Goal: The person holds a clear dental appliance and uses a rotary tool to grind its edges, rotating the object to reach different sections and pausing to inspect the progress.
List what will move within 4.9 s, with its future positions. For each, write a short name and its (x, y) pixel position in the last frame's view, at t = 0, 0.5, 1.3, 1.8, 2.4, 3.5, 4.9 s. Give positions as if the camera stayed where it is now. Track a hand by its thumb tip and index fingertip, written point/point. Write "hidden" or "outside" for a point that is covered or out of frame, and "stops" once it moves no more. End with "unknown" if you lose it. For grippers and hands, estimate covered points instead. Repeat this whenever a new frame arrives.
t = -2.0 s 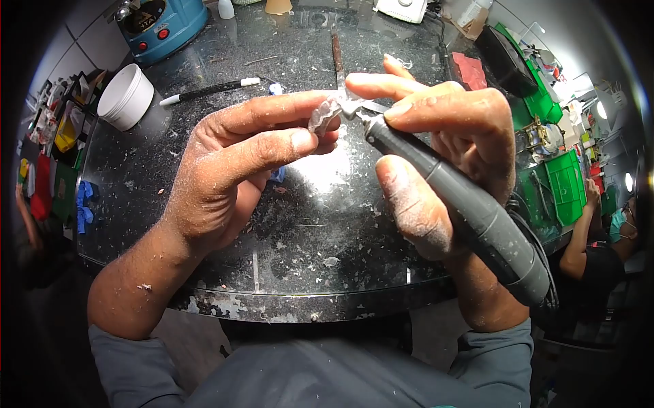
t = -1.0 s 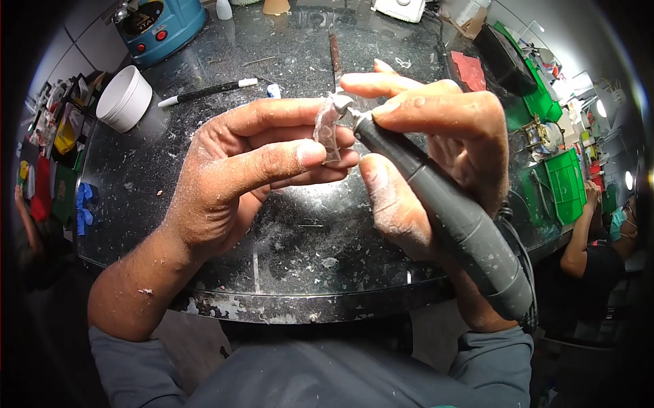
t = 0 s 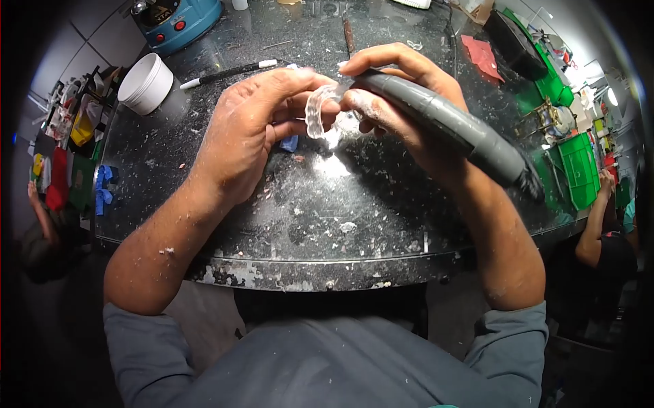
clear dental aligner: (321, 98) (343, 110) (335, 74) stops
gray handheld rotary tool: (441, 120) (453, 112) (461, 126) (471, 127) (459, 132) (452, 137) (449, 129)
left hand: (309, 78)/(330, 82) (321, 85)/(342, 71) (321, 91)/(336, 62) (324, 99)/(335, 62) (324, 100)/(337, 65) (322, 95)/(337, 67) (325, 93)/(345, 75)
right hand: (360, 95)/(355, 67) (372, 79)/(370, 55) (372, 95)/(386, 54) (373, 101)/(386, 58) (361, 107)/(375, 59) (367, 104)/(365, 68) (363, 105)/(362, 69)

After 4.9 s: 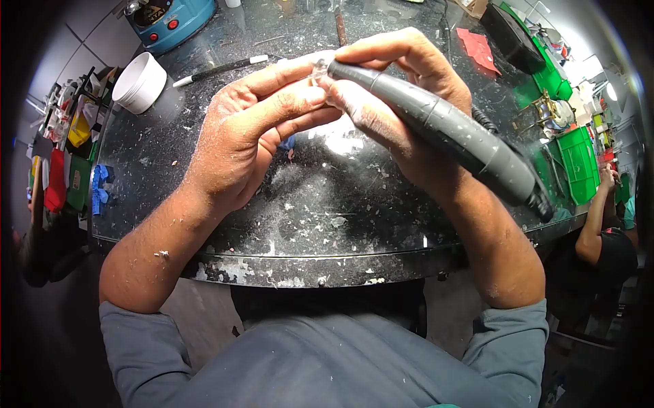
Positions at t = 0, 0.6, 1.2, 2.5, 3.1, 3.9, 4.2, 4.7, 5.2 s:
clear dental aligner: (321, 69) (320, 70) (319, 68) (335, 69) (330, 62) (323, 55) (325, 53) (325, 47) (308, 75)
gray handheld rotary tool: (439, 118) (435, 121) (444, 114) (481, 110) (457, 117) (434, 133) (429, 132) (416, 141) (430, 145)
left hand: (308, 85)/(332, 67) (314, 101)/(322, 65) (313, 91)/(318, 53) (283, 61)/(305, 56) (302, 80)/(301, 60) (307, 78)/(301, 58) (302, 76)/(301, 58) (302, 74)/(301, 60) (287, 73)/(289, 61)
right hand: (350, 96)/(348, 59) (350, 92)/(347, 56) (351, 104)/(343, 76) (395, 44)/(378, 13) (358, 83)/(364, 51) (337, 100)/(349, 59) (334, 107)/(340, 67) (326, 112)/(330, 66) (341, 103)/(367, 46)

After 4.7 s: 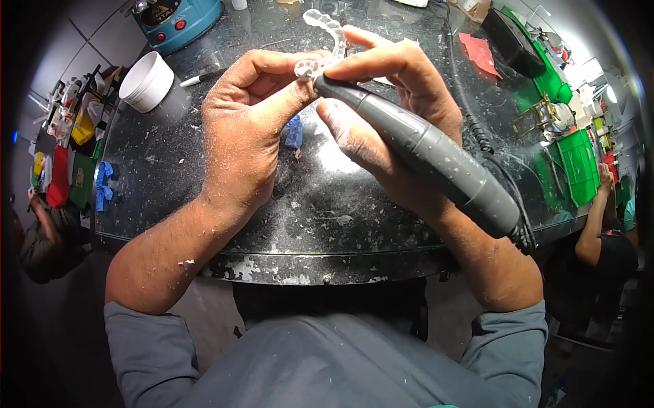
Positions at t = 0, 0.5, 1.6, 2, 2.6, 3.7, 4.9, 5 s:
clear dental aligner: (335, 51) (318, 77) (324, 71) (327, 69) (340, 78) (341, 61) (348, 64) (349, 64)
gray handheld rotary tool: (421, 141) (435, 143) (447, 130) (450, 126) (473, 103) (426, 149) (421, 159) (423, 157)
left hand: (313, 76)/(312, 62) (299, 75)/(300, 64) (262, 89)/(290, 74) (311, 84)/(329, 62) (323, 99)/(325, 68) (307, 104)/(317, 73) (301, 104)/(317, 78) (301, 104)/(316, 79)
right hand: (336, 112)/(341, 68) (352, 104)/(377, 51) (342, 90)/(341, 65) (364, 83)/(365, 58) (411, 60)/(408, 17) (348, 126)/(361, 74) (341, 130)/(361, 78) (343, 126)/(364, 74)

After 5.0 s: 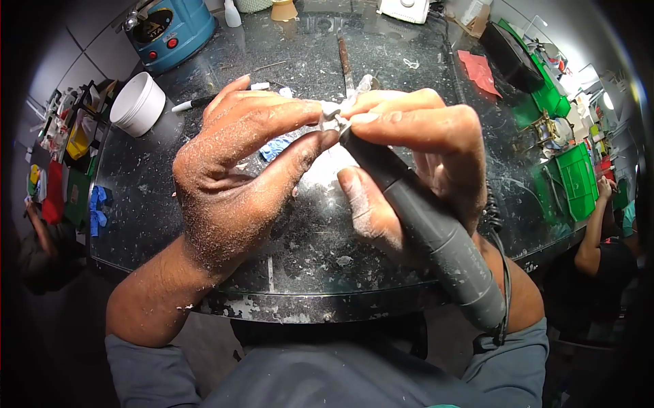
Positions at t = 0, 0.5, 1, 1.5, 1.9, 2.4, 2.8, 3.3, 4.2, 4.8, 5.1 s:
clear dental aligner: (349, 100) (348, 104) (340, 101) (342, 132) (347, 133) (350, 131) (298, 143) (274, 141) (303, 147) (311, 155) (303, 153)
gray handheld rotary tool: (429, 216) (429, 219) (464, 196) (454, 200) (458, 203) (466, 187) (464, 191) (493, 173) (435, 220) (438, 224) (448, 217)
left hand: (297, 145)/(313, 118) (296, 146)/(313, 118) (309, 139)/(312, 108) (316, 158)/(327, 122) (313, 162)/(330, 124) (334, 169)/(323, 94) (333, 150)/(327, 130) (328, 143)/(317, 72) (337, 149)/(328, 71) (363, 170)/(333, 65) (337, 148)/(322, 56)
right hand: (343, 177)/(369, 125) (349, 176)/(372, 128) (379, 151)/(417, 78) (359, 141)/(385, 85) (366, 139)/(394, 93) (363, 134)/(376, 82) (362, 130)/(363, 86) (407, 121)/(384, 70) (354, 152)/(385, 109) (348, 167)/(400, 112) (361, 156)/(401, 105)

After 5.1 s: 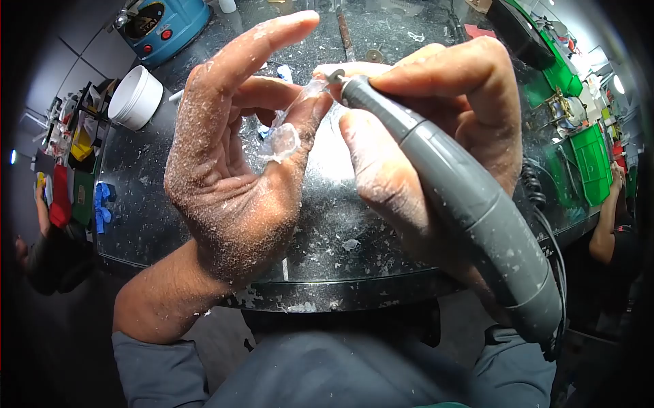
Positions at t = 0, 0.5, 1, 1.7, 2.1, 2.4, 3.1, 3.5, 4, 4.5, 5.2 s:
clear dental aligner: (290, 124) (278, 139) (274, 134) (332, 91) (321, 105) (316, 102) (307, 71) (324, 78) (330, 101) (350, 118) (323, 110)
gray handheld rotary tool: (464, 194) (464, 188) (451, 200) (481, 136) (477, 151) (458, 172) (473, 161) (481, 154) (480, 147) (498, 139) (469, 165)
left hand: (330, 117)/(304, 15) (308, 119)/(291, 30) (307, 116)/(281, 30) (303, 86)/(295, 35) (291, 77)/(303, 59) (300, 89)/(312, 71) (294, 94)/(311, 53) (271, 80)/(316, 50) (327, 155)/(322, 76) (300, 107)/(293, 52) (298, 103)/(292, 54)
right hand: (358, 124)/(400, 60) (363, 132)/(401, 74) (352, 134)/(382, 66) (362, 86)/(393, 8) (347, 112)/(387, 8) (343, 124)/(380, 28) (344, 106)/(381, 40) (354, 104)/(380, 43) (348, 118)/(362, 58) (379, 98)/(373, 31) (377, 111)/(357, 29)

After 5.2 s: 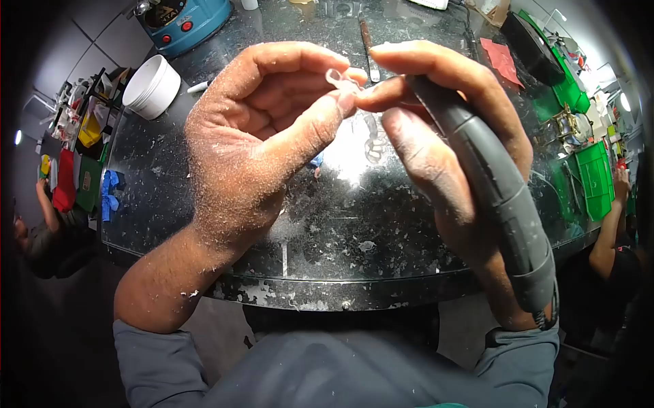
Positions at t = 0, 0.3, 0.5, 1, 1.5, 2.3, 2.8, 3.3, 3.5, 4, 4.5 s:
clear dental aligner: (362, 114) (369, 116) (373, 113) (373, 99) (361, 95) (347, 98) (349, 101) (351, 104) (352, 105) (352, 102) (344, 90)
gray handheld rotary tool: (493, 175) (500, 178) (505, 180) (543, 180) (471, 186) (466, 187) (463, 191) (480, 165) (488, 159) (478, 177) (464, 206)
left hand: (336, 105)/(332, 58) (342, 108)/(341, 49) (348, 118)/(345, 58) (339, 107)/(329, 54) (331, 115)/(335, 69) (330, 113)/(340, 78) unknown
right hand: (414, 120)/(402, 43) (421, 118)/(409, 41) (423, 118)/(405, 50) (473, 92)/(433, 30) (390, 153)/(407, 101) (366, 164)/(384, 103) (369, 161)/(383, 104) (387, 146)/(390, 101) (396, 144)/(392, 102) (380, 152)/(392, 99) (378, 168)/(398, 108)

